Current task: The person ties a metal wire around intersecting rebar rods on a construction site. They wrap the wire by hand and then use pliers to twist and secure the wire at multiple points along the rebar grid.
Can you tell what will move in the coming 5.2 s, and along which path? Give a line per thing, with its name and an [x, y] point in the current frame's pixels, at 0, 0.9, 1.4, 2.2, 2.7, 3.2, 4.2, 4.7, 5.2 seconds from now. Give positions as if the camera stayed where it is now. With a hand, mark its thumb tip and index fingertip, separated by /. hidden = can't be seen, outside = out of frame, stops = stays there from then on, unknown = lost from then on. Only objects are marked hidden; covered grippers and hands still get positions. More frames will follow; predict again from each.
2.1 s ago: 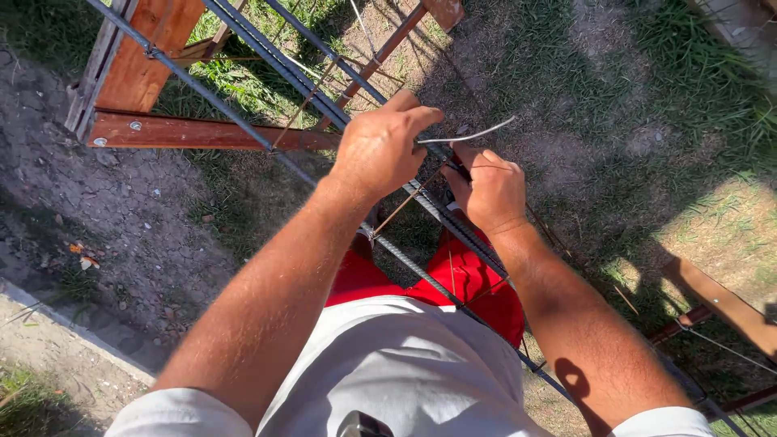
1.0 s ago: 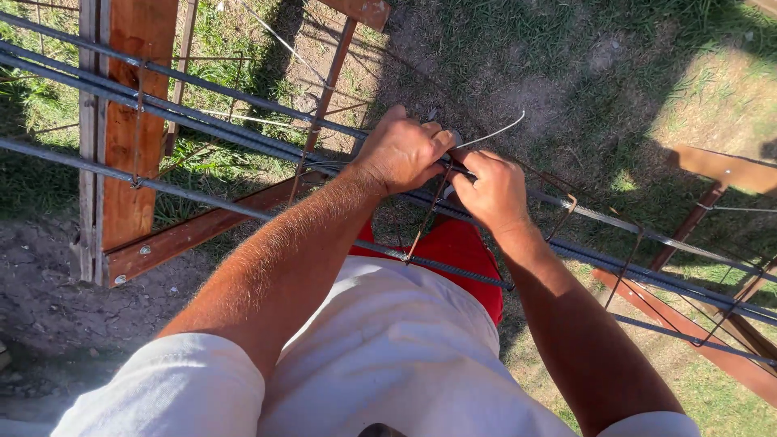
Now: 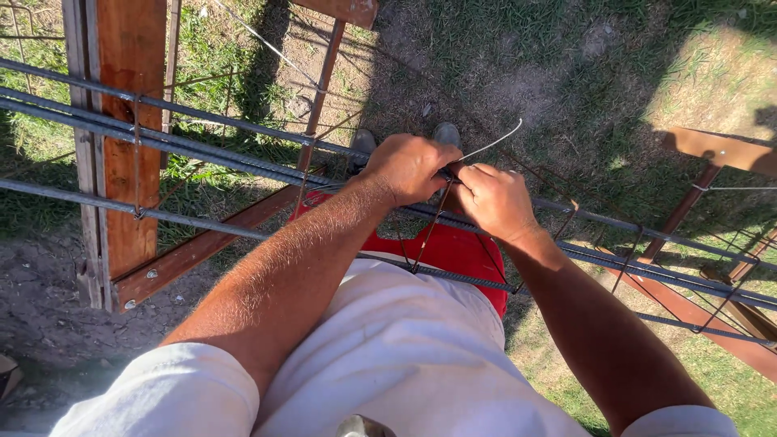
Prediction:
bundle of silver tie wire: [452, 163] [450, 171] [446, 177] [445, 193] [449, 184] [388, 346] [243, 284] [293, 231] [329, 191]
left hand: [447, 185]/[455, 160] [443, 184]/[444, 170] [437, 181]/[448, 169] [432, 180]/[443, 166] [438, 174]/[448, 159] [351, 249]/[368, 207] [252, 286]/[257, 269] [284, 120]/[288, 122] [283, 121]/[292, 124]
right hand: [459, 185]/[462, 184] [465, 187]/[449, 189] [465, 181]/[450, 186] [456, 185]/[451, 190] [452, 187]/[449, 187] [465, 263]/[447, 241] [344, 160]/[335, 140] [341, 122]/[331, 115] [333, 136]/[323, 117]

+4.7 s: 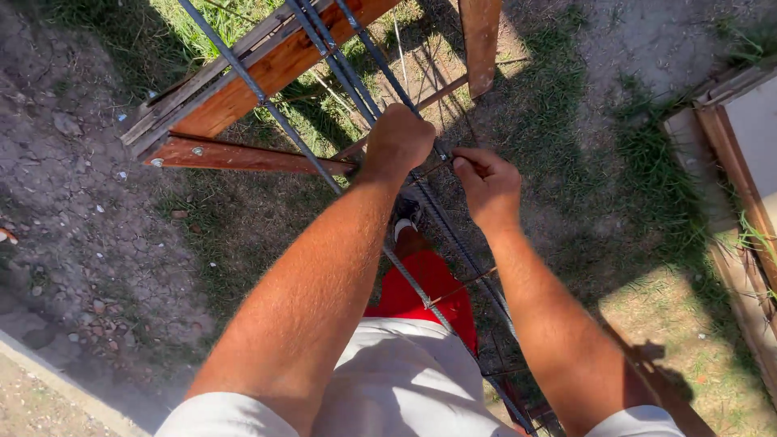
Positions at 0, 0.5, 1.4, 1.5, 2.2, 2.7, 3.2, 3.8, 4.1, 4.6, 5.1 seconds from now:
bundle of silver tie wire: [369, 212] [403, 200] hidden hidden hidden hidden [256, 332] outside outside [449, 379] [462, 360]
left hand: [415, 126]/[409, 127] [415, 126]/[413, 131] [385, 88]/[362, 60] [393, 84]/[364, 56] [348, 32]/[340, 34] [339, 24]/[316, 4] [376, 354]/[367, 333] outside outside [464, 385]/[456, 382] [478, 365]/[479, 354]
right hand: [459, 160]/[455, 150] [448, 166]/[451, 148] [443, 166]/[448, 152] [445, 165]/[451, 150] [439, 169]/[448, 151] [441, 167]/[448, 148] [409, 308]/[399, 276] outside outside [581, 336]/[573, 301] [568, 328]/[561, 321]

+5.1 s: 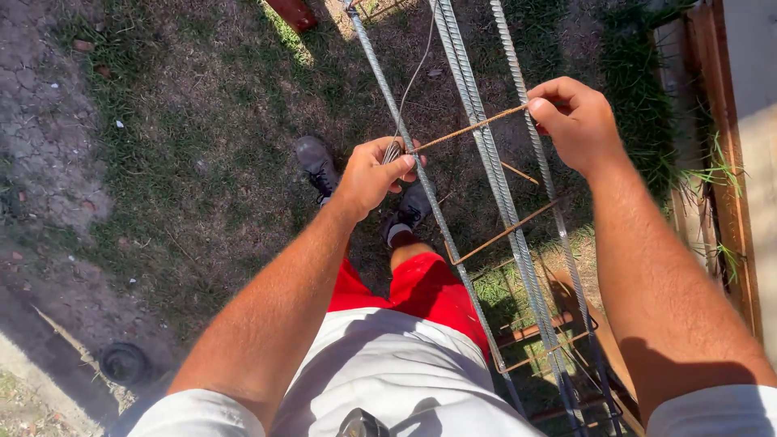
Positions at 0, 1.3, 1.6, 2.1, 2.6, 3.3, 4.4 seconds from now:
bundle of silver tie wire: [392, 153] [388, 156] [390, 154] [388, 157] [387, 157] [385, 173] [372, 168]
rusty rectangular rebar stirrup: [471, 127] [474, 136] [475, 136] [472, 128] [472, 130] [469, 136] [460, 141]
right hand: [534, 103]/[527, 101] [522, 127]/[539, 104] [524, 128]/[544, 103] [523, 127]/[547, 91] [523, 126]/[538, 98] [526, 127]/[538, 101] [513, 132]/[526, 108]

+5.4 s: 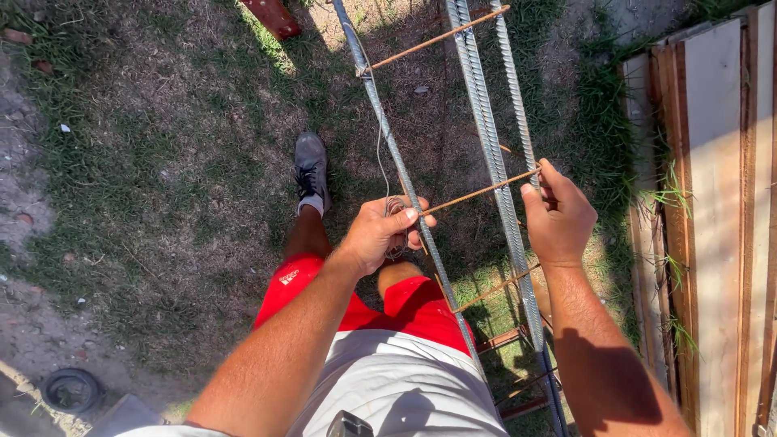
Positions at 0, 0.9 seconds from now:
left hand: [421, 209]/[427, 203] [394, 216]/[395, 195]
right hand: [529, 184]/[548, 160] [537, 197]/[583, 167]

